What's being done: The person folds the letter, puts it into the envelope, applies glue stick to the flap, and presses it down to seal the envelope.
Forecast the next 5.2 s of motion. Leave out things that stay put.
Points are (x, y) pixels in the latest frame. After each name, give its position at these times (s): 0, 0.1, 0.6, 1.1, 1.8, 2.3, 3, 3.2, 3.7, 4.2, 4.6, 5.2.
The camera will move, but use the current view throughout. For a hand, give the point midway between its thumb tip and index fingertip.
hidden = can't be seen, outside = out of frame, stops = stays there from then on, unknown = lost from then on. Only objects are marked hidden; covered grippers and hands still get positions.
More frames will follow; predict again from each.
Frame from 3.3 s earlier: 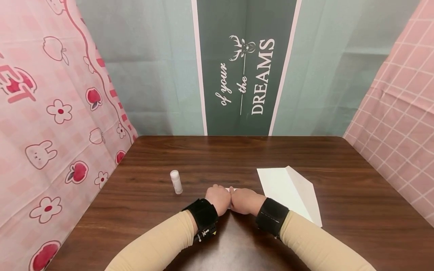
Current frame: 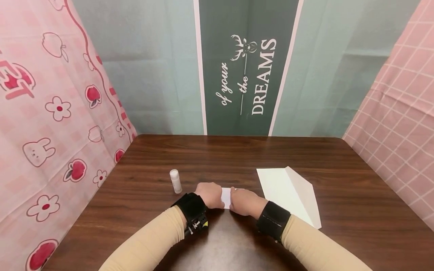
right hand: (236, 199) (237, 199) (237, 200) (237, 201) (241, 206) (241, 207) (244, 207) (244, 207) (249, 195) (265, 184) (276, 181) (292, 178)

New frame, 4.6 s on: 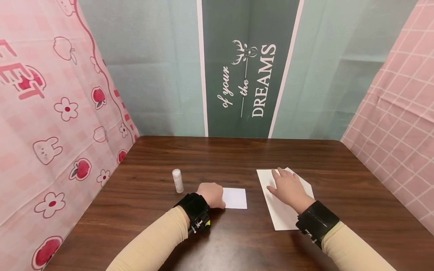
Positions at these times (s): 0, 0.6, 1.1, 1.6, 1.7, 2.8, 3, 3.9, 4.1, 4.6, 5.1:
white envelope: (288, 197) (288, 197) (288, 197) (288, 197) (288, 198) (286, 198) (286, 197) (283, 191) (281, 187) (268, 188) (250, 193)
left hand: (222, 207) (223, 207) (223, 207) (224, 207) (224, 207) (223, 200) (223, 199) (220, 195) (219, 195) (216, 196) (221, 193)
right hand: (276, 181) (291, 178) (305, 182) (310, 188) (311, 190) (314, 193) (312, 194) (304, 196) (301, 193) (286, 192) (267, 195)

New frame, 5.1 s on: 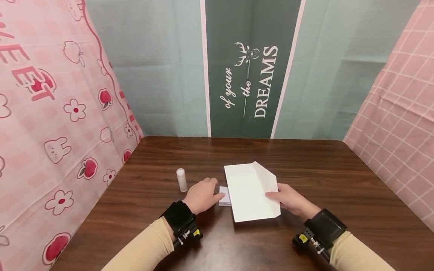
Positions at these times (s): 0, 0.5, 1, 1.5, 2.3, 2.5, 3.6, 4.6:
folded white letter: (226, 196) hidden hidden hidden (250, 196) (253, 196) (274, 193) (277, 192)
white envelope: (252, 192) (240, 193) (234, 193) (228, 192) (226, 194) (227, 195) (230, 197) (230, 197)
left hand: (224, 191) (242, 200) (246, 214) (238, 211) (236, 214) (237, 216) (243, 225) (245, 224)
right hand: (270, 193) (257, 194) (250, 193) (251, 186) (254, 206) (261, 207) (288, 206) (253, 215)

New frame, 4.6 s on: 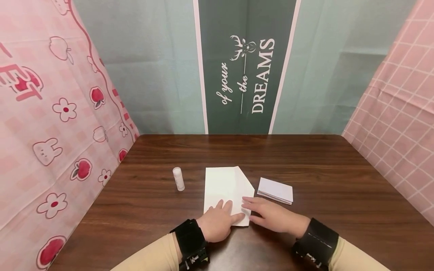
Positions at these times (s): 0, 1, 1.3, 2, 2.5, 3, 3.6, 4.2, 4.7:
right hand: (251, 214) (250, 215) (250, 214) (250, 215) (250, 215) (251, 215) (251, 215) (252, 212) (276, 186)

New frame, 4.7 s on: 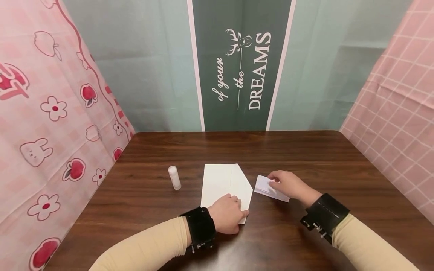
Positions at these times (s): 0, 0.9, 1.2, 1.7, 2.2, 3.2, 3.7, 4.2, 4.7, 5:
folded white letter: (273, 188) (277, 193) (279, 190) (269, 188) (255, 190) (249, 187) (249, 188) (246, 187) stops
left hand: (247, 222) (246, 221) (247, 223) (247, 223) (247, 223) (247, 223) (246, 224) (245, 225) (243, 227) (231, 212)
right hand: (273, 184) (285, 194) (287, 189) (275, 190) (260, 191) (255, 185) (258, 185) (257, 187) (254, 190) (254, 190)

